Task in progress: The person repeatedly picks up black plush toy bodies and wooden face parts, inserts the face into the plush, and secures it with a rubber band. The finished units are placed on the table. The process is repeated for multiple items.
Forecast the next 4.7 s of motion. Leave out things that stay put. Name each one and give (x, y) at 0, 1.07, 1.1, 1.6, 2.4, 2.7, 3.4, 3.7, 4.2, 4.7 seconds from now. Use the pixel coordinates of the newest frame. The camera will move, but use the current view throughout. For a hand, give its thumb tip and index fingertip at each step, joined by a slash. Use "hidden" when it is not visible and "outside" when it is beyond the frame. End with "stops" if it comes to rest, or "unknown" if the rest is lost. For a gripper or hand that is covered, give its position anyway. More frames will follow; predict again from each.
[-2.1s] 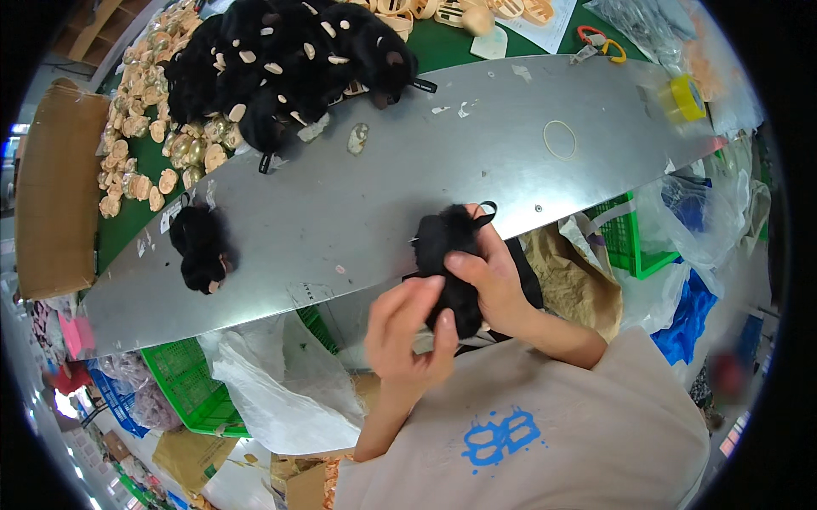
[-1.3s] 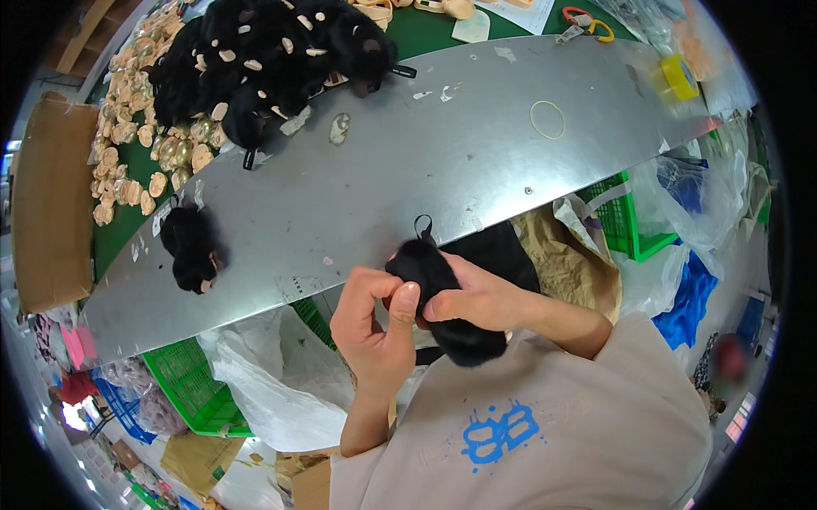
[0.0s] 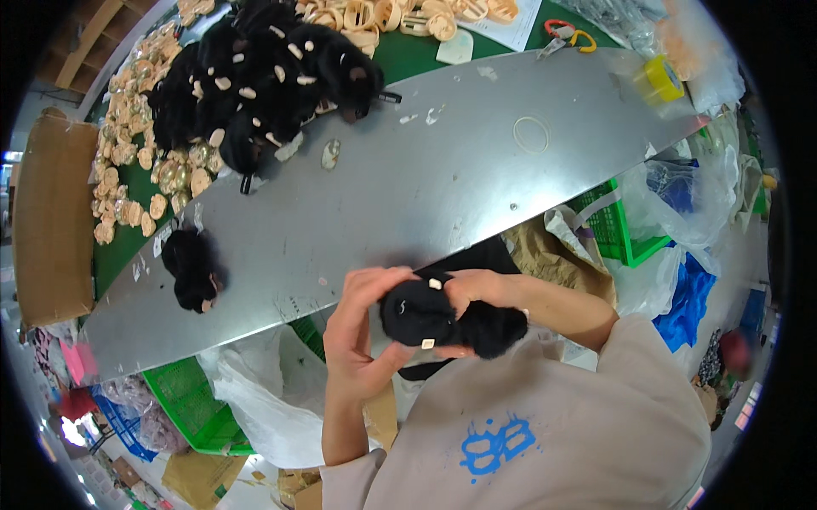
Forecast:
black plush toy: (447, 319) (361, 274) (359, 276) (373, 273) (398, 300) (400, 307) (393, 332) (387, 328) (382, 287) (379, 260)
beige slotted round cap: hidden hidden hidden (424, 4) (397, 280) (385, 303) (406, 335) (402, 326) (395, 314) (389, 272)
left hand: (417, 335)/(402, 276) (345, 286)/(330, 265) (345, 287)/(330, 264) (361, 297)/(342, 269) (391, 299)/(370, 279) (368, 313)/(369, 275) (426, 324)/(383, 313) (419, 307)/(357, 294) (383, 277)/(332, 271) (350, 292)/(354, 286)
right hand: (445, 319)/(436, 338) outside outside (419, 11)/(422, 0) (358, 307)/(368, 254) (404, 336)/(351, 276) (375, 328)/(388, 311) (359, 309)/(383, 303) (351, 275)/(385, 278) (380, 286)/(421, 265)

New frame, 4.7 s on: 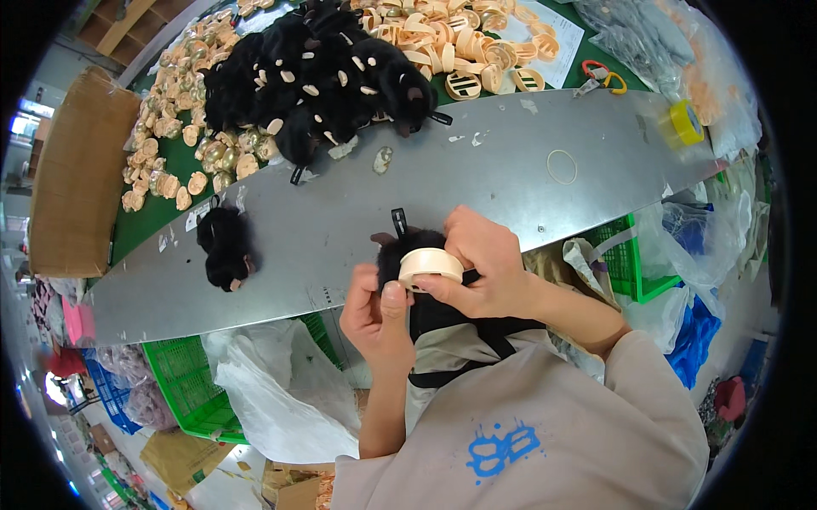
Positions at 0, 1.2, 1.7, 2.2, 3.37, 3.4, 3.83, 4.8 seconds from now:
black plush toy: (415, 261) (258, 273) stops
gold domed doll face: hidden hidden hidden hidden (232, 167) (232, 167) (225, 164) (272, 187)
left hand: (391, 283)/(394, 279) (232, 267)/(210, 259) (225, 178)/(208, 165) (230, 154)/(219, 163) (225, 152)/(225, 158) (227, 151)/(225, 156) (237, 164)/(229, 143) (266, 167)/(271, 150)
right hand: (420, 281)/(460, 266) (481, 206)/(481, 189) (527, 193)/(525, 194) (527, 196)/(527, 196) (522, 192)/(523, 193) (522, 192)/(523, 193) (522, 193)/(523, 194) (517, 225)/(515, 208)

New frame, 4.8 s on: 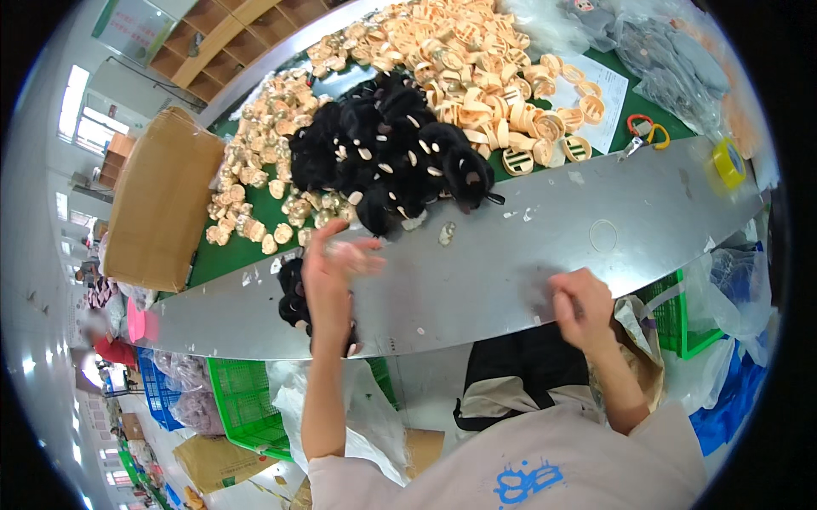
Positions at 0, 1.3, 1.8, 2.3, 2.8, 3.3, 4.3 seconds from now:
black plush toy: (378, 207) (442, 354) (460, 344) (468, 354) (443, 364) (445, 362) (451, 368)
gold domed doll face: (347, 258) (501, 321) (495, 322) (506, 332) (526, 346) (511, 351) (512, 345)
left hand: (342, 242)/(346, 225) (399, 293)/(413, 279) (461, 354)/(448, 328) (467, 370)/(464, 339) (418, 346)/(429, 325) (438, 353)/(441, 331) (473, 368)/(454, 335)
right hand: (553, 294)/(551, 280) (467, 329)/(465, 307) (477, 318)/(476, 322) (473, 338)/(480, 330) (512, 347)/(508, 334) (494, 358)/(487, 332) (496, 351)/(489, 335)

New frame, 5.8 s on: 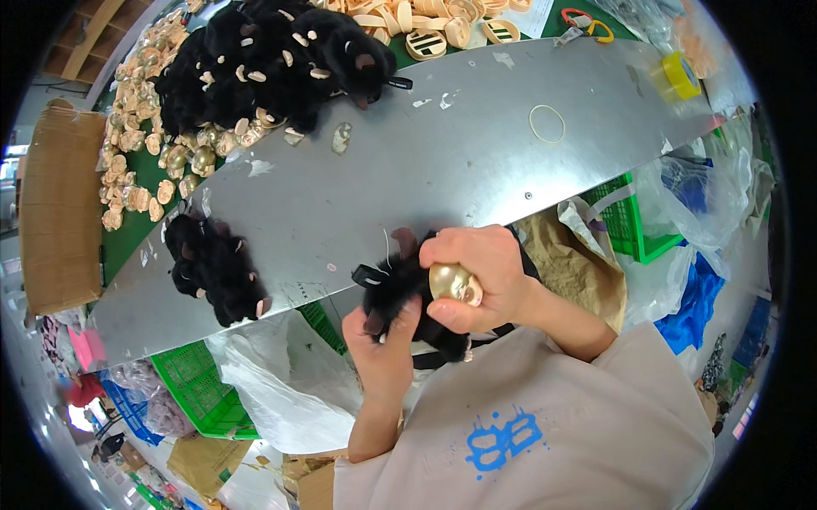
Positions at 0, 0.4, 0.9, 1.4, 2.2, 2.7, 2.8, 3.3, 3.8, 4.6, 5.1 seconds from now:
black plush toy: (410, 303) (415, 307) (428, 305) (384, 288) (385, 297) (408, 290) (416, 295) (420, 301) (433, 321) (447, 377) (432, 349)
gold domed doll face: (454, 286) (456, 268) (447, 259) (432, 282) (415, 281) (438, 278) (447, 281) (448, 303) hidden hidden hidden
left hand: (405, 301)/(400, 289) (406, 325)/(403, 266) (422, 336)/(418, 277) (396, 309)/(377, 286) (386, 290)/(370, 282) (427, 293)/(398, 276) (433, 297)/(404, 274) (429, 310)/(408, 273) (422, 315)/(413, 296) (444, 391)/(419, 365) (415, 341)/(401, 334)
right hand: (424, 306)/(425, 261) (431, 294)/(423, 255) (426, 280)/(418, 252) (422, 301)/(415, 262) (394, 296)/(400, 252) (438, 288)/(411, 222) (449, 296)/(412, 229) (475, 315)/(411, 284) (447, 351)/(441, 299) (468, 395)/(475, 378) (440, 364)/(454, 348)

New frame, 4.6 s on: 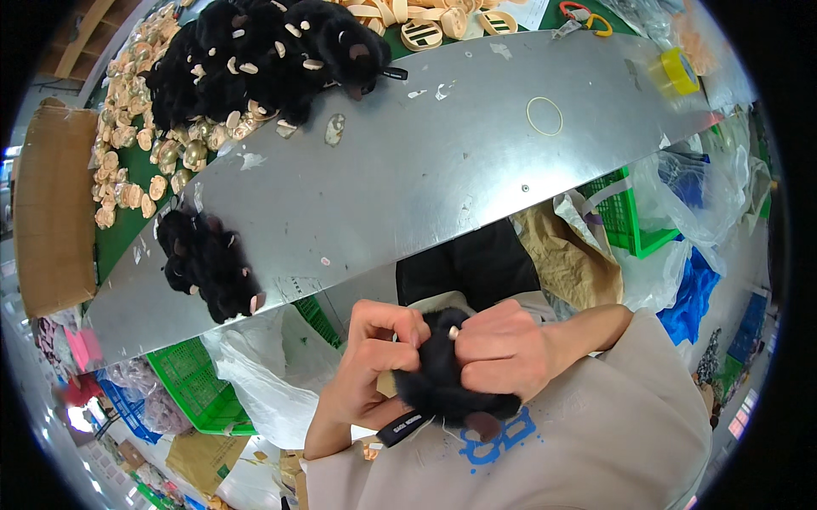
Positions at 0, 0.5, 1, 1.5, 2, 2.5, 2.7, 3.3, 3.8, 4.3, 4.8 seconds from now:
black plush toy: (444, 374) (429, 345) (419, 338) (444, 353) (438, 325) (417, 316) (412, 317) (399, 268) (413, 262) (407, 252) (378, 296)
beige slotted round cap: (497, 22) (497, 22) (497, 22) (497, 22) (497, 22) (497, 22) (497, 22) (497, 22) (497, 22) (497, 22) (468, 104)
left hand: (441, 387)/(416, 362) (411, 336)/(397, 331) (411, 332)/(391, 330) (443, 361)/(396, 364) (436, 334)/(400, 324) (409, 320)/(413, 324) (401, 308)/(405, 310) (405, 270)/(366, 235) (413, 273)/(394, 223) (390, 269)/(361, 233) (358, 297)/(349, 270)
right hand: (465, 392)/(473, 375) (437, 360)/(451, 344) (444, 351)/(433, 331) (479, 357)/(456, 350) (460, 332)/(454, 333) (437, 315)/(423, 293) (433, 319)/(414, 289) (435, 298)/(422, 286) (435, 274)/(437, 262) (496, 34)/(520, 14) (479, 120)/(460, 71)

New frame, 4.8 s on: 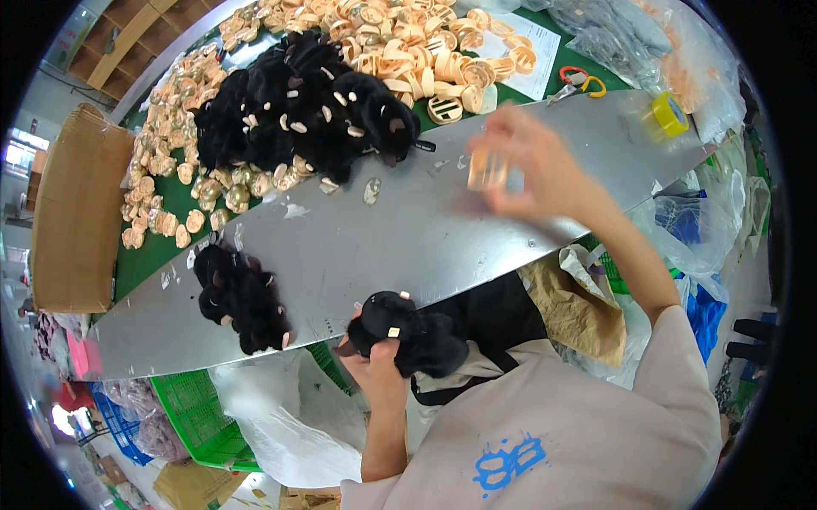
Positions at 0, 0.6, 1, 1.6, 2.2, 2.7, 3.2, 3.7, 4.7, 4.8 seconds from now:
black plush toy: (406, 334) (428, 364) (436, 341) (405, 327) (407, 294) (398, 287) (402, 292) (419, 293) (408, 300) (392, 303)
beige slotted round cap: (486, 171) (428, 340) (446, 321) (427, 321) (422, 300) (408, 286) (413, 278) (437, 288) hidden hidden
left hand: (389, 334)/(381, 311) (420, 347)/(413, 324) (445, 339)/(424, 326) (408, 308)/(377, 300) (391, 315)/(392, 301) (400, 303)/(396, 317) (399, 296)/(394, 302) (419, 294)/(405, 302) (378, 300)/(375, 306) (361, 303)/(359, 306)
right hand: (495, 185)/(480, 143) (454, 342)/(421, 329) (459, 340)/(426, 319) (401, 262)/(418, 297) (413, 309)/(447, 295) (394, 285)/(421, 287) (418, 274)/(423, 265) (429, 263)/(432, 262) (416, 246)/(409, 241) (421, 245)/(414, 240)

